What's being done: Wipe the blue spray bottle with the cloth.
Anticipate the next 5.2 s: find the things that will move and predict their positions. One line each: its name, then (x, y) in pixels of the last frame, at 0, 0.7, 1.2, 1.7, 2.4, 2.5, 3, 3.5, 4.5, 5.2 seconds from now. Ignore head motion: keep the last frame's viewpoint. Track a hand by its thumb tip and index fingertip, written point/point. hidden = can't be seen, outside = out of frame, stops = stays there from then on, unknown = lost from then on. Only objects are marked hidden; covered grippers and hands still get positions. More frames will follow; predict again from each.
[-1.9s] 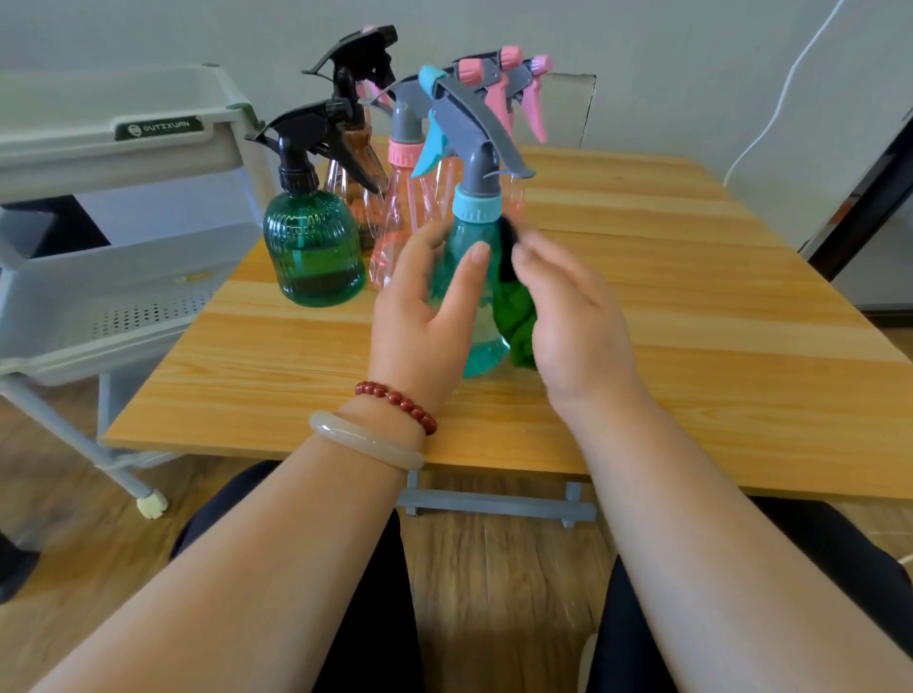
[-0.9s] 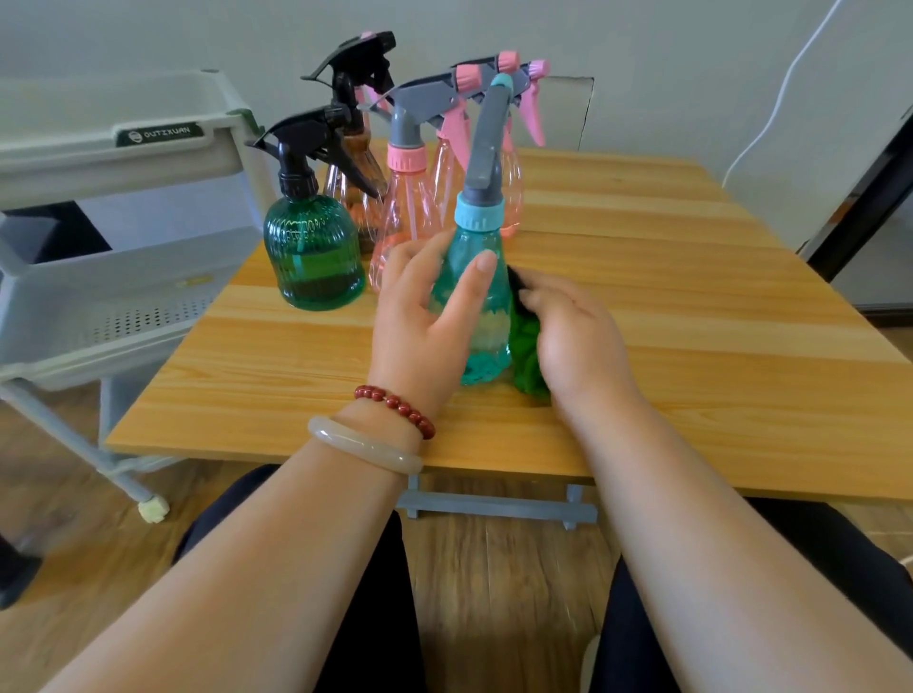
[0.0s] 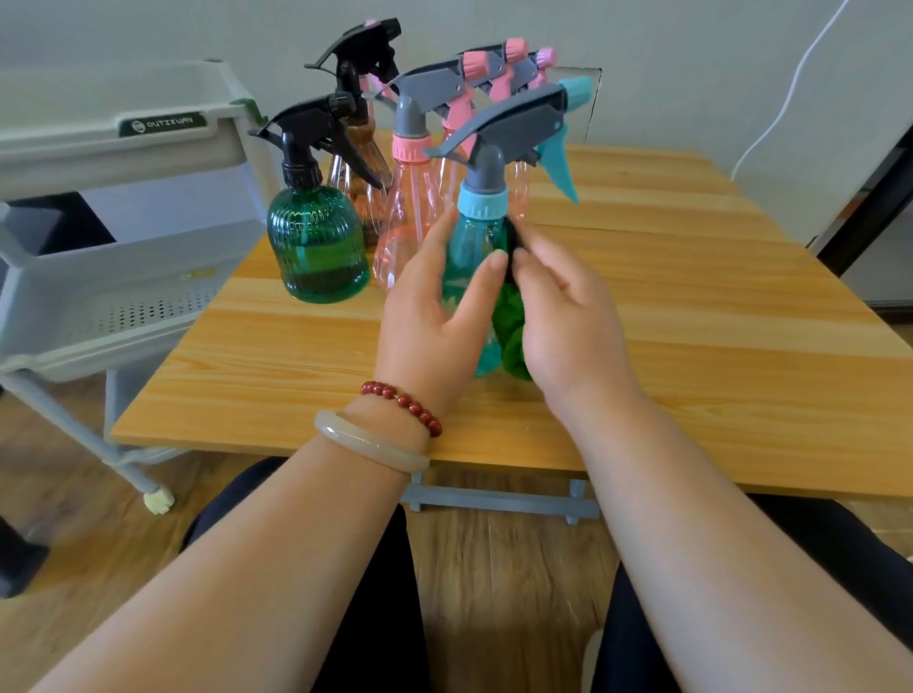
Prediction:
green cloth with black trim: (511, 314) (515, 327) (526, 367) (517, 313) (524, 325) (521, 314) (533, 369) (533, 337) (522, 366) (539, 330)
left hand: (491, 251)/(468, 213) (475, 257)/(459, 237) (482, 259)/(454, 236) (488, 262)/(467, 232) (507, 263)/(463, 231) (504, 263)/(464, 239) (510, 263)/(480, 241) (488, 263)/(464, 242) (490, 263)/(472, 241) (516, 263)/(491, 247)
right hand: (516, 249)/(491, 210) (515, 264)/(480, 232) (506, 289)/(467, 283) (516, 244)/(487, 210) (512, 252)/(482, 227) (511, 243)/(485, 208) (513, 287)/(474, 285) (514, 270)/(481, 255) (502, 278)/(469, 289) (515, 247)/(488, 235)

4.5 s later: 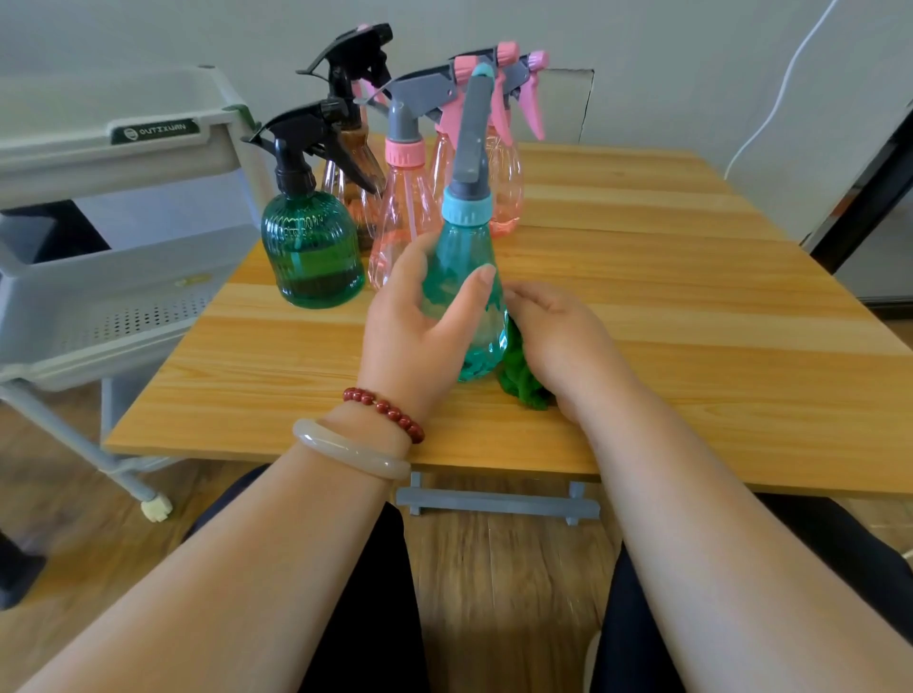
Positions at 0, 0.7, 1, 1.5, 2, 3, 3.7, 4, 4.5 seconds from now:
blue spray bottle: (464, 254) (486, 263) (459, 220) (439, 189) (482, 208) (493, 128) (416, 328) (412, 294) (420, 297)
green cloth with black trim: (519, 369) (535, 333) (545, 352) (522, 328) (539, 313) (562, 265) (560, 402) (526, 340) (515, 311)
left hand: (486, 266)/(467, 244) (512, 266)/(486, 250) (471, 208)/(480, 197) (503, 224)/(469, 191) (523, 259)/(510, 204) (485, 140)/(455, 87) (499, 447)/(538, 240) (524, 378)/(472, 210) (532, 335)/(461, 231)
right hand: (497, 281)/(465, 292) (511, 250)/(483, 238) (486, 296)/(482, 238) (509, 256)/(477, 201) (524, 224)/(491, 196) (507, 240)/(521, 163) (516, 296)/(436, 271) (495, 206)/(454, 235) (493, 246)/(457, 211)

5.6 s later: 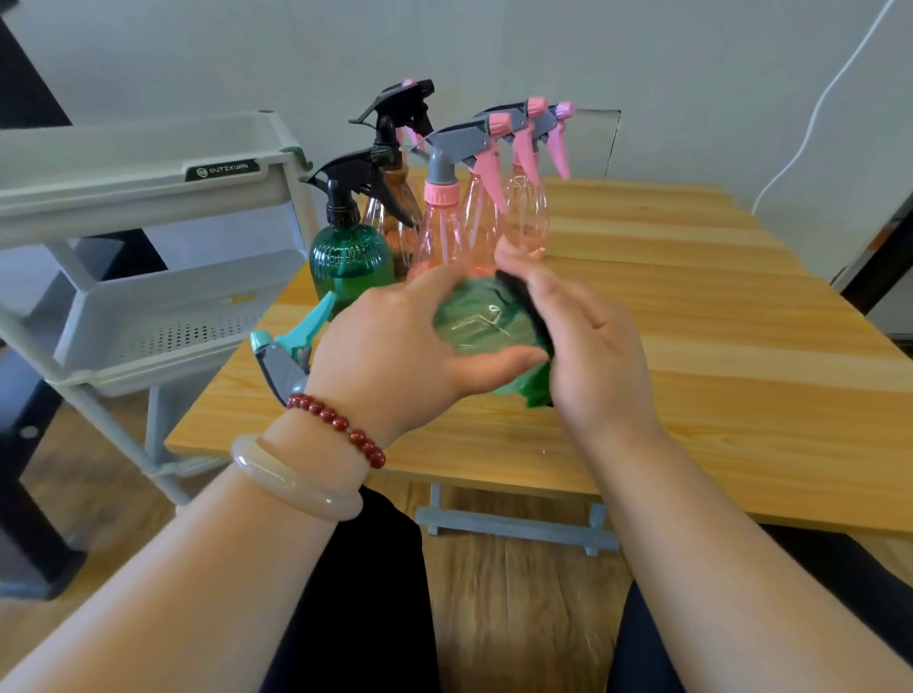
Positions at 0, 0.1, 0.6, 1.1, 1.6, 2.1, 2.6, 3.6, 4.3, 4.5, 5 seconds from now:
blue spray bottle: (449, 323) (447, 315) (451, 317) (442, 290) (454, 271) (469, 268) (466, 280) (475, 298) (473, 308) (471, 281) (482, 264)
green cloth with black trim: (536, 364) (529, 365) (532, 372) (524, 350) (518, 335) (530, 348) (526, 339) (540, 381) (546, 378) (545, 350) (532, 344)
left hand: (548, 354)/(478, 265) (541, 342)/(472, 259) (553, 352)/(469, 265) (538, 292)/(453, 258) (518, 251)/(477, 196) (547, 258)/(495, 205) (531, 262)/(483, 218) (554, 325)/(507, 215) (553, 333)/(512, 227) (544, 303)/(513, 214) (550, 262)/(513, 205)
right hand: (529, 282)/(493, 262) (514, 289)/(481, 264) (524, 276)/(487, 259) (526, 273)/(495, 236) (530, 263)/(512, 210) (570, 236)/(515, 203) (546, 245)/(500, 220) (526, 247)/(477, 265) (535, 247)/(490, 260) (560, 250)/(527, 208) (587, 225)/(535, 212)

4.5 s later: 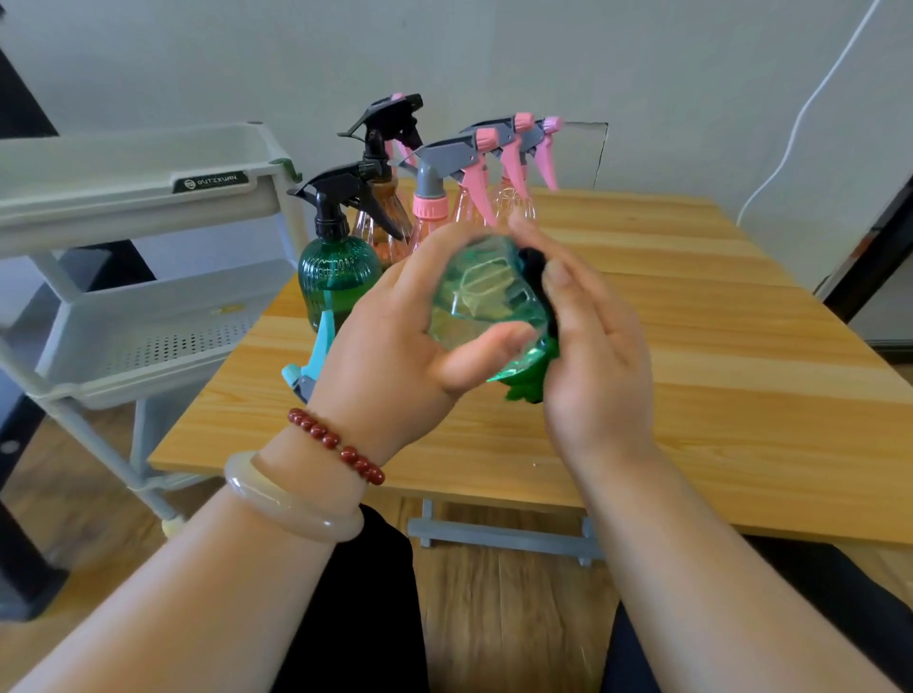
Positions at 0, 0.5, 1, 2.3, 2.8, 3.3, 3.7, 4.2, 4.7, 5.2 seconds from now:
blue spray bottle: (459, 297) (470, 280) (472, 295) (455, 323) (441, 336) (426, 293) (402, 273) (445, 305) (492, 308) (488, 303)
green cloth with black trim: (534, 364) (521, 358) (532, 377) (536, 389) (546, 401) (544, 386) (533, 393) (598, 294) (585, 318) (590, 266)
left hand: (532, 320)/(500, 231) (537, 279)/(501, 222) (537, 313)/(502, 225) (515, 335)/(487, 254) (524, 402)/(487, 266) (477, 360)/(429, 323) (448, 243)/(434, 274) (479, 318)/(442, 294) (524, 324)/(479, 285) (514, 320)/(471, 281)
right hand: (547, 266)/(515, 224) (575, 241)/(523, 228) (518, 252)/(489, 265) (518, 268)/(484, 275) (475, 324)/(456, 315) (502, 322)/(493, 283) (492, 353)/(497, 280) (638, 199)/(614, 168) (662, 203)/(586, 235) (609, 144)/(609, 228)

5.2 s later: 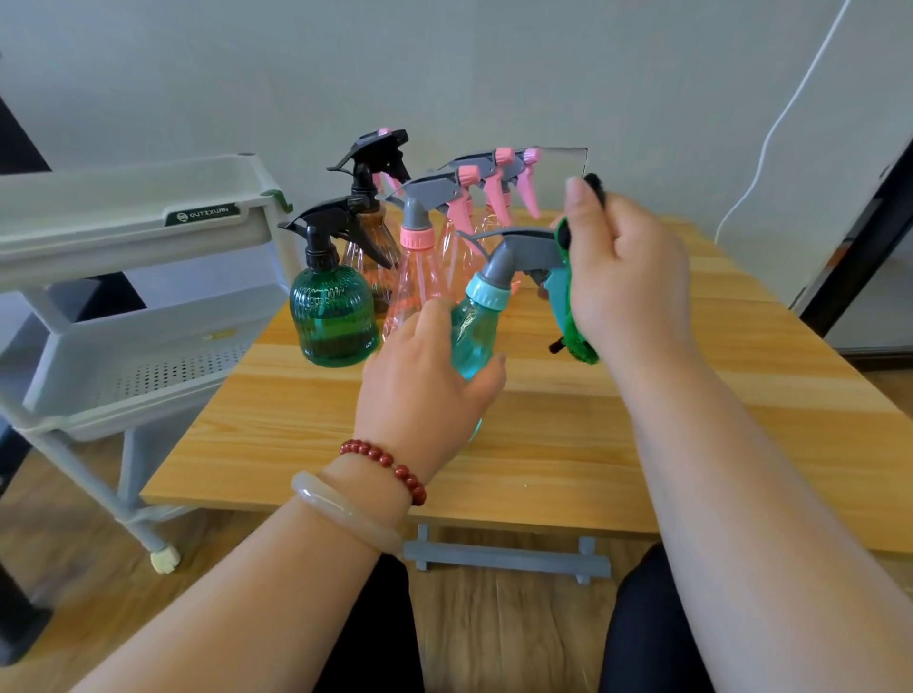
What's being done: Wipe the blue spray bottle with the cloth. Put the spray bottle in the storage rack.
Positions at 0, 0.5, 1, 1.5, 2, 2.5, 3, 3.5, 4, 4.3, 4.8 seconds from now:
blue spray bottle: (475, 329) (458, 328) (454, 335) (457, 326) (465, 329) (456, 329) (413, 324) (404, 317) (364, 310) (366, 306) (334, 301)
green cloth with black trim: (571, 293) (555, 289) (534, 297) (552, 269) (483, 212) (487, 287) (483, 367) (469, 366) stops
left hand: (501, 345)/(458, 308) (492, 340)/(446, 297) (493, 351)/(459, 331) (485, 351)/(453, 297) (491, 361)/(472, 309) (481, 365)/(463, 305) (451, 351)/(393, 292) (444, 344)/(389, 290) (408, 319)/(355, 283) (405, 301)/(371, 289) (370, 289)/(342, 277)
right hand: (583, 180)/(586, 257) (577, 219)/(556, 183) (546, 225)/(502, 231) (601, 186)/(547, 160) (502, 166)/(453, 144) (479, 239)/(448, 290) (460, 364)/(476, 320) (456, 365)/(463, 326) (437, 337)/(437, 312) (428, 332)/(431, 316) (425, 344)/(424, 311)

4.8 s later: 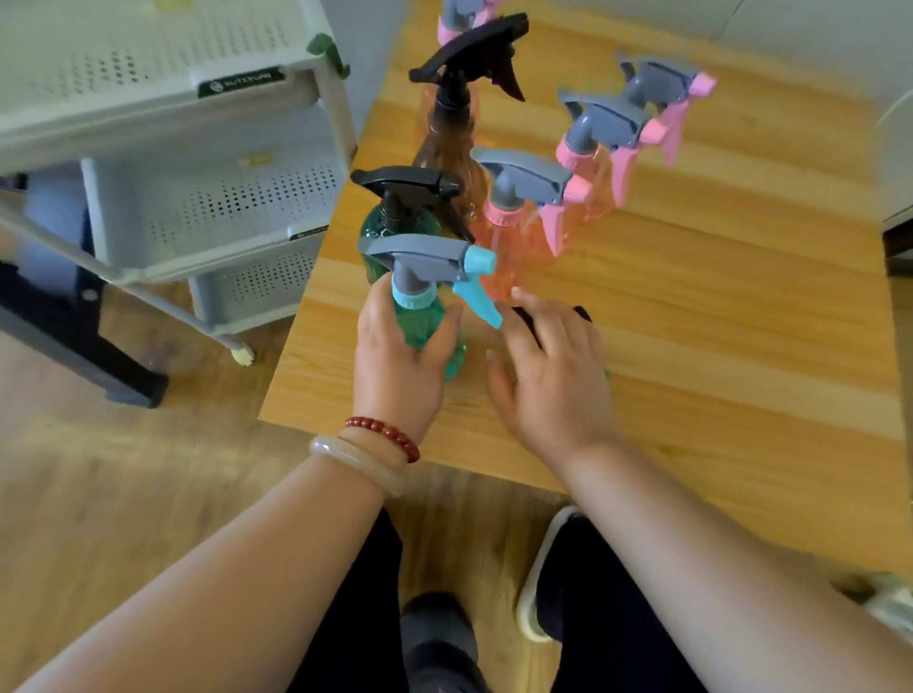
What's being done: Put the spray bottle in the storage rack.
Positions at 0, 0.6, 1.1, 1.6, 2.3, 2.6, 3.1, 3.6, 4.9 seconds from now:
blue spray bottle: (421, 314) outside hidden outside outside outside outside outside outside
left hand: (458, 308)/(429, 280) (270, 129)/(207, 87) outside outside outside outside outside outside outside
right hand: (499, 348)/(504, 306) (352, 95)/outside outside outside outside outside outside (257, 0)/outside outside

